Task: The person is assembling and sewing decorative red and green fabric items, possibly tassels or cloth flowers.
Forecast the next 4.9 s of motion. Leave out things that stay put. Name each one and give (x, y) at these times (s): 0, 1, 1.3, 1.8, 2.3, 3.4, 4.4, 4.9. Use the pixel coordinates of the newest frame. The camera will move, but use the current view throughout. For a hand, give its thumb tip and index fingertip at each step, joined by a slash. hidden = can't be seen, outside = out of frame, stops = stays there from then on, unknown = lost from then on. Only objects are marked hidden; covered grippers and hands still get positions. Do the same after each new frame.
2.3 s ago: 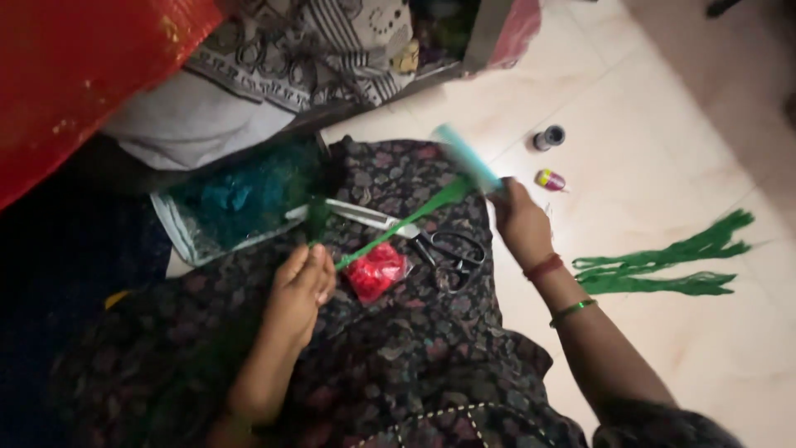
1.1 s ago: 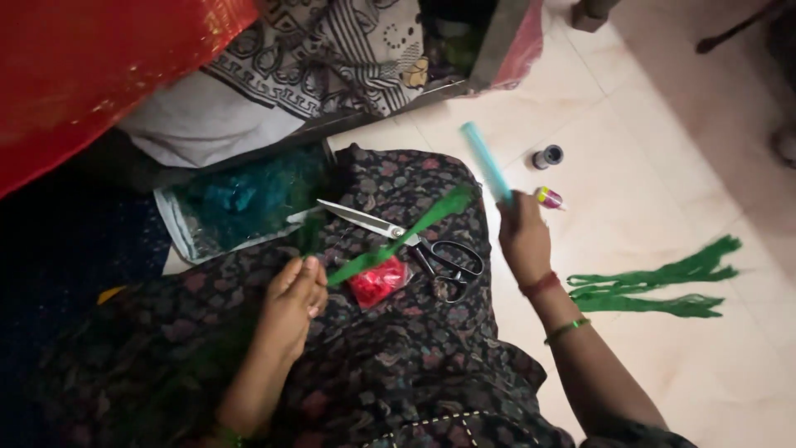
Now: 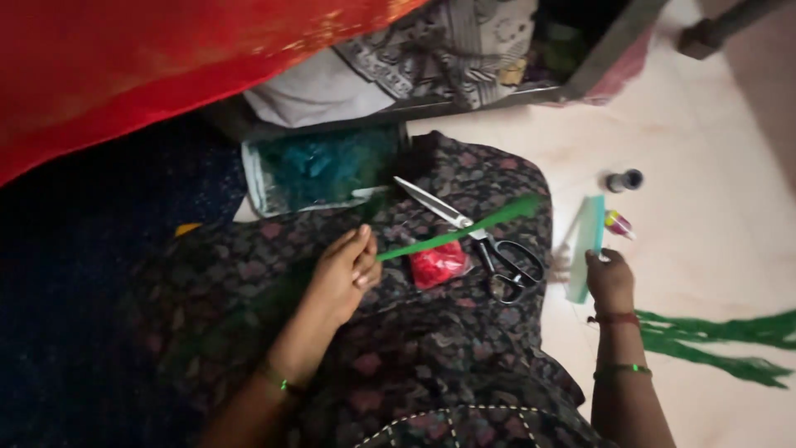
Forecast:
light blue comb: (587, 246) (569, 247) stops
black-handled scissors: (473, 231) (473, 231) (473, 231) (473, 231) (473, 231) (465, 265) (466, 231) (463, 218)
thick green thread bundle: (404, 251) (339, 268) (304, 291) (273, 307) (271, 302) (221, 332) (217, 331) (288, 301)
left hand: (362, 229)/(367, 252) (89, 293)/(163, 294) (58, 333)/(49, 338) (387, 244)/(382, 235) (380, 253)/(377, 253) (352, 185)/(355, 187) (359, 206)/(362, 208) (417, 272)/(419, 271)
right hand: (592, 250)/(602, 250) (457, 235)/(452, 243) (408, 234)/(411, 242) (404, 235)/(410, 237) (433, 233)/(436, 238) (488, 326)/(484, 312) (497, 279)/(495, 250) (449, 282)/(444, 267)

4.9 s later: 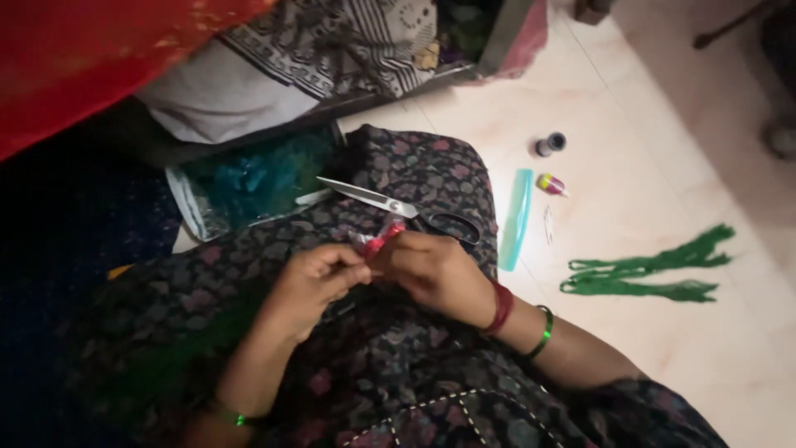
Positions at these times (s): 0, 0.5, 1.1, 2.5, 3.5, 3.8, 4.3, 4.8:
thick green thread bundle: (224, 330) (235, 315) (228, 324) (180, 415) (317, 306) (320, 309) (318, 310) (341, 303)
left hand: (362, 272)/(364, 271) (363, 250)/(362, 243) (343, 247)/(338, 244) (330, 351)/(345, 329) (317, 263)/(316, 258) (320, 264)/(318, 258) (327, 271)/(322, 266) (346, 279)/(341, 264)
right hand: (389, 277)/(380, 264) (441, 219)/(440, 212) (549, 210)/(557, 212) (465, 180)/(462, 152) (347, 275)/(344, 268) (345, 277)/(341, 267) (344, 278)/(342, 267) (344, 259)/(338, 254)

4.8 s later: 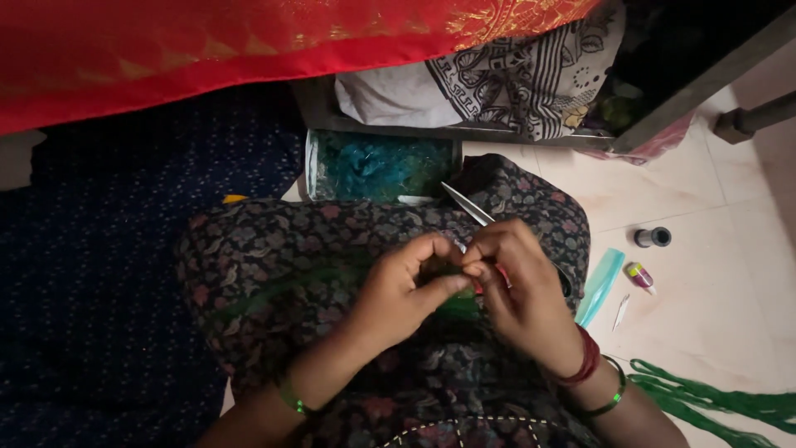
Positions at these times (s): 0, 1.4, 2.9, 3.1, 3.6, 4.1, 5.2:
thick green thread bundle: (455, 302) (432, 206) (571, 216) (620, 213) outside (722, 372) (708, 375)
sewing needle: (464, 266) (442, 192) hidden hidden hidden hidden hidden
left hand: (465, 283)/(465, 267) (416, 149)/(432, 154) (455, 251)/(443, 261) (448, 259)/(444, 250) (421, 236)/(421, 220) (372, 226)/(370, 210) (309, 251)/(320, 234)
right hand: (476, 264)/(477, 259) (437, 236)/(438, 235) outside outside outside (644, 338)/(644, 327) (439, 231)/(429, 202)

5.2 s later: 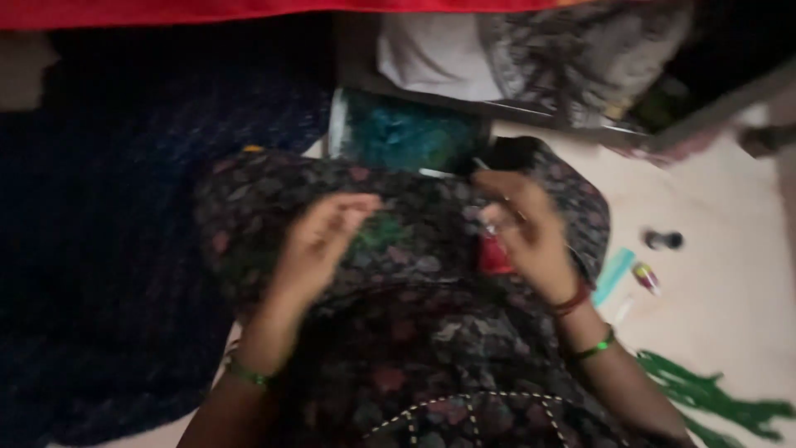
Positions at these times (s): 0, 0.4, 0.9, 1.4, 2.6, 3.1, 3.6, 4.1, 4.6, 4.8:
thin green thread bundle: (367, 234) (367, 234) (367, 234) (367, 234) (343, 224) (404, 179) (409, 207) (415, 236) (455, 237) (468, 241)
left hand: (354, 214)/(364, 199) (462, 312)/(473, 294) (447, 282)/(436, 314) (391, 223)/(404, 223) (321, 244)/(307, 220) (319, 226)/(324, 227) (374, 229)/(382, 220) (410, 207)/(423, 214) (436, 217)/(445, 227) (454, 242)/(452, 261)
right hand: (488, 216)/(485, 185) (427, 341)/(416, 265) (416, 294)/(401, 259) (576, 273)/(574, 257) (377, 221)/(375, 217) (502, 139)/(502, 147) (521, 257)/(510, 251) (501, 181)/(500, 151) (472, 228)/(476, 195) (477, 230)/(466, 200)

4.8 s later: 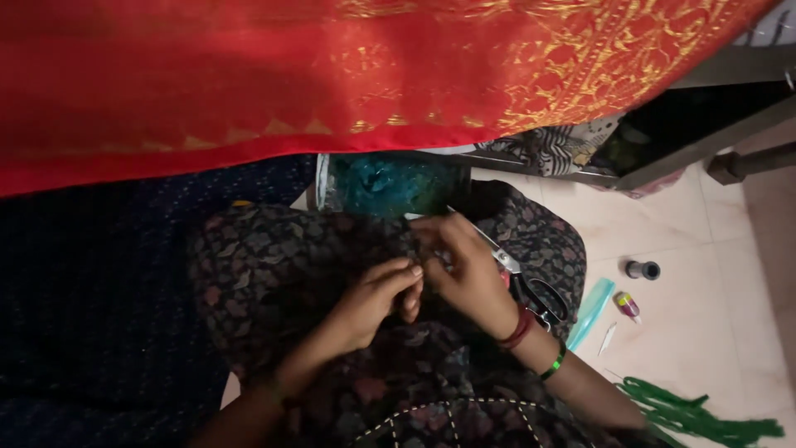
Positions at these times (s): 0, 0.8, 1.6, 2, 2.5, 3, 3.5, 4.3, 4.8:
thin green thread bundle: (419, 268) (441, 271) (661, 231) (674, 231) stops
red thread skein: (480, 284) (480, 284) (470, 285) (473, 268) (437, 261) (421, 255) (419, 256) (396, 260) (401, 261)
small clear plastic bag: (480, 282) (480, 282) (471, 282) (474, 266) (440, 262) (427, 256) (422, 246) (403, 245) (406, 250)
left hand: (415, 270)/(415, 289) (421, 264)/(436, 269) (453, 270)/(450, 251) (459, 266)/(453, 259) (441, 264)/(442, 251) (432, 259)/(430, 241) (434, 252)/(422, 241) (400, 255)/(398, 241) (411, 268)/(401, 243)
right hand: (432, 257)/(417, 230) (460, 265)/(449, 259) (642, 242)/(651, 224) (487, 274)/(489, 261) (473, 268)/(467, 255) (446, 262)/(445, 250) (441, 231)/(449, 220) (467, 212)/(453, 211) (439, 239)/(434, 226)

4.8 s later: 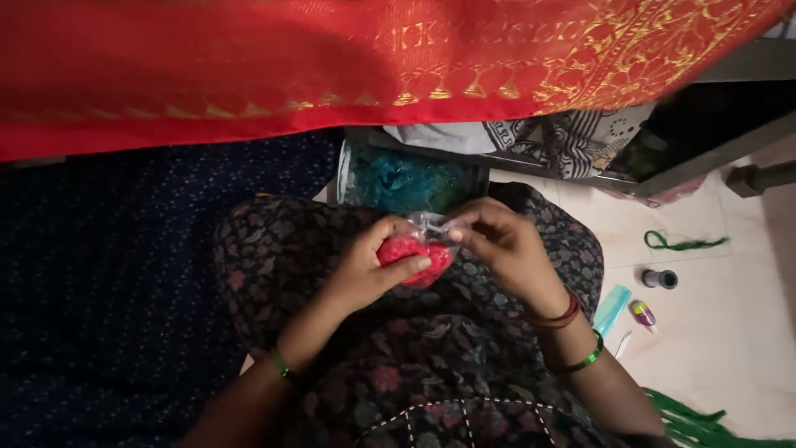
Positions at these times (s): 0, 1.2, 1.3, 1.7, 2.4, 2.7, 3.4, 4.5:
red thread skein: (414, 259) (401, 302) (392, 289) (422, 217) (430, 190) (492, 149) (451, 171) (416, 213)
small clear plastic bag: (419, 249) (404, 300) (393, 286) (423, 214) (431, 196) (426, 191) (473, 193) hidden
left hand: (425, 266)/(415, 242) (415, 312)/(405, 287) (403, 298)/(393, 272) (427, 236)/(414, 189) (437, 202)/(429, 143) (414, 202)/(416, 177) (443, 202)/(448, 182) (328, 161)/(401, 151)
right hand: (454, 238)/(449, 225) (620, 170)/(613, 165) (615, 165)/(604, 161) (495, 188)/(492, 178) (468, 210)/(459, 163) (528, 136)/(517, 117) (536, 209)/(548, 161) outside

